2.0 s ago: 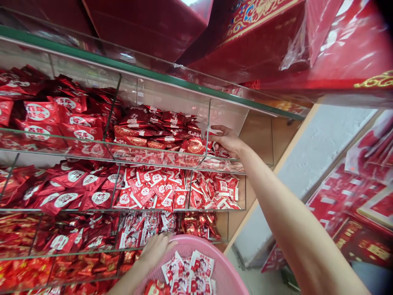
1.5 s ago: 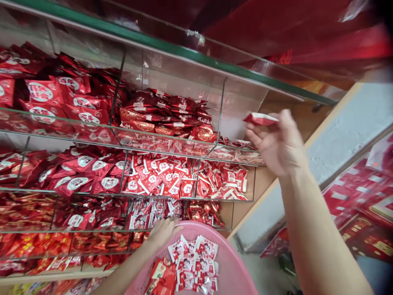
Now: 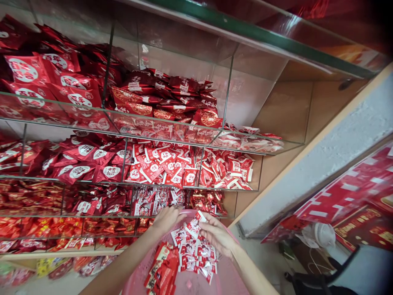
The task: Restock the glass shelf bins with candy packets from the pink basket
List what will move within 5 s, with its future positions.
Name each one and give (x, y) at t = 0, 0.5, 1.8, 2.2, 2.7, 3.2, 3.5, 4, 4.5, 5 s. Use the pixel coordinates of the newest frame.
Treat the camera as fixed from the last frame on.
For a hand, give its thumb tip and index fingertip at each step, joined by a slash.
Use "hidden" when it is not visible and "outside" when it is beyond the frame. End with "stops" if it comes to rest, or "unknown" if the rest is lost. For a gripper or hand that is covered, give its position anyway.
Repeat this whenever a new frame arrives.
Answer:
pink plastic basket: (188, 259) (189, 260) (190, 258) (191, 255) (198, 241) (197, 231) (197, 225) (198, 225) stops
red and white candy packet: hidden hidden hidden hidden hidden hidden hidden hidden (248, 114) (253, 99)
right hand: (200, 225)/(198, 216) (193, 218)/(189, 218) (191, 239)/(185, 233) (182, 240)/(177, 233) (239, 155)/(233, 145) (217, 114)/(216, 117) (209, 117)/(210, 117) (211, 110)/(217, 121) (236, 110)/(233, 120) (253, 91)/(250, 97)

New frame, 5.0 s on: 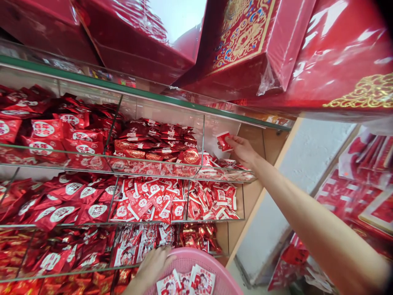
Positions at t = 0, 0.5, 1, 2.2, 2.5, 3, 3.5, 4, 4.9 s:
pink plastic basket: (192, 275) (191, 283) outside outside outside (190, 294) (190, 290) outside outside
red and white candy packet: (225, 142) (238, 156) (207, 235) (187, 276) (189, 279) hidden hidden hidden hidden
red and white candy packet: hidden hidden hidden hidden hidden (208, 163) (207, 158) (251, 159) (190, 255)
right hand: (223, 137)/(223, 140) (245, 156)/(240, 151) (210, 232)/(205, 225) (189, 266)/(193, 275) (195, 267)/(197, 276) (222, 178)/(222, 174) (201, 160)/(203, 152) (250, 158)/(242, 158) (193, 267)/(191, 247)

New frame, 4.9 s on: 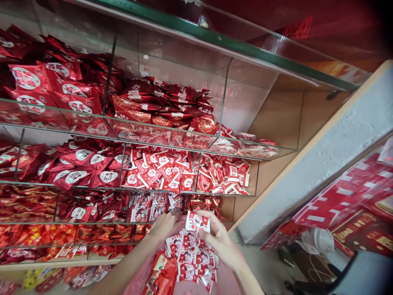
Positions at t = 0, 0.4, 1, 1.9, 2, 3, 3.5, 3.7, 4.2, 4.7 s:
pink plastic basket: (190, 262) (189, 264) (189, 267) (189, 269) (189, 269) (189, 266) (194, 255) (194, 253) (195, 248) (194, 253)
red and white candy packet: (198, 222) (200, 231) (197, 232) (192, 244) (192, 244) hidden hidden hidden hidden hidden
red and white candy packet: hidden hidden hidden hidden hidden hidden hidden hidden (244, 135) (228, 158)
right hand: (200, 231)/(198, 215) (196, 233)/(198, 217) (197, 233)/(199, 220) (189, 255)/(190, 245) (189, 254)/(190, 244) (192, 250)/(193, 244) (241, 149)/(243, 153) (234, 135)/(244, 138) (245, 132)/(248, 138) (246, 173)/(243, 167)

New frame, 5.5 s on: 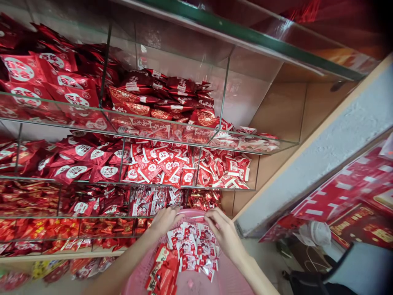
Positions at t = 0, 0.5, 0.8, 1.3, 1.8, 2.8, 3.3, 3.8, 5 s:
pink plastic basket: (189, 259) (190, 259) (190, 258) (190, 257) (193, 245) (195, 239) (195, 241) (191, 258) (189, 261)
red and white candy packet: hidden hidden hidden hidden hidden (226, 119) (249, 99) (197, 211) (201, 230)
right hand: (208, 219)/(205, 221) (200, 222)/(194, 224) (194, 223)/(188, 220) (193, 214)/(191, 219) (195, 208)/(195, 217) (220, 128)/(219, 117) (249, 107)/(250, 98) (202, 219)/(196, 206) (204, 240)/(208, 235)

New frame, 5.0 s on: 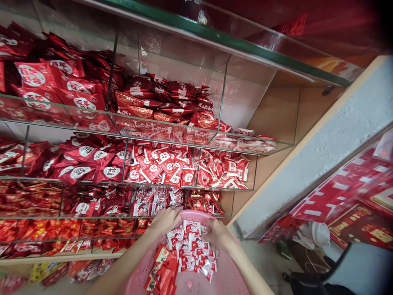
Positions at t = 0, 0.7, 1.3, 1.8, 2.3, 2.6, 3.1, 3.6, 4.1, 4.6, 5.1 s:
pink plastic basket: (189, 260) (196, 243) (198, 238) (198, 238) (194, 248) (192, 250) (191, 255) (190, 258) (188, 261) (188, 260) (188, 257)
red and white candy packet: hidden hidden (221, 126) (241, 99) (223, 183) (210, 203) (207, 207) (201, 217) (197, 225) (187, 228) (176, 231)
right hand: (204, 239)/(208, 234) (237, 122)/(240, 123) (221, 132)/(224, 130) (252, 101)/(253, 105) (232, 185)/(230, 185) (214, 202)/(213, 200) (207, 212)/(212, 202) (202, 221)/(200, 213) (197, 228)/(197, 222) (189, 231)/(186, 221) (177, 233)/(174, 226)

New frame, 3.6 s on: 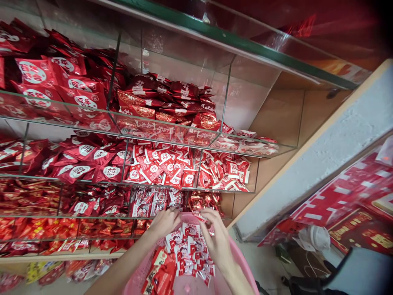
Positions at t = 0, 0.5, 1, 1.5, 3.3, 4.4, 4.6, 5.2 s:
pink plastic basket: (189, 261) (187, 265) (187, 263) (187, 260) (194, 243) (188, 260) stops
red and white candy packet: (201, 220) (196, 228) (187, 230) (175, 233) hidden hidden hidden hidden
red and white candy packet: hidden hidden hidden hidden (230, 125) (215, 216) (211, 226) (209, 232)
right hand: (202, 224)/(200, 215) (196, 230)/(197, 224) (189, 233)/(185, 223) (176, 235)/(173, 228) (228, 114)/(224, 132) (213, 209)/(209, 201) (206, 229)/(207, 220) (207, 228)/(205, 224)

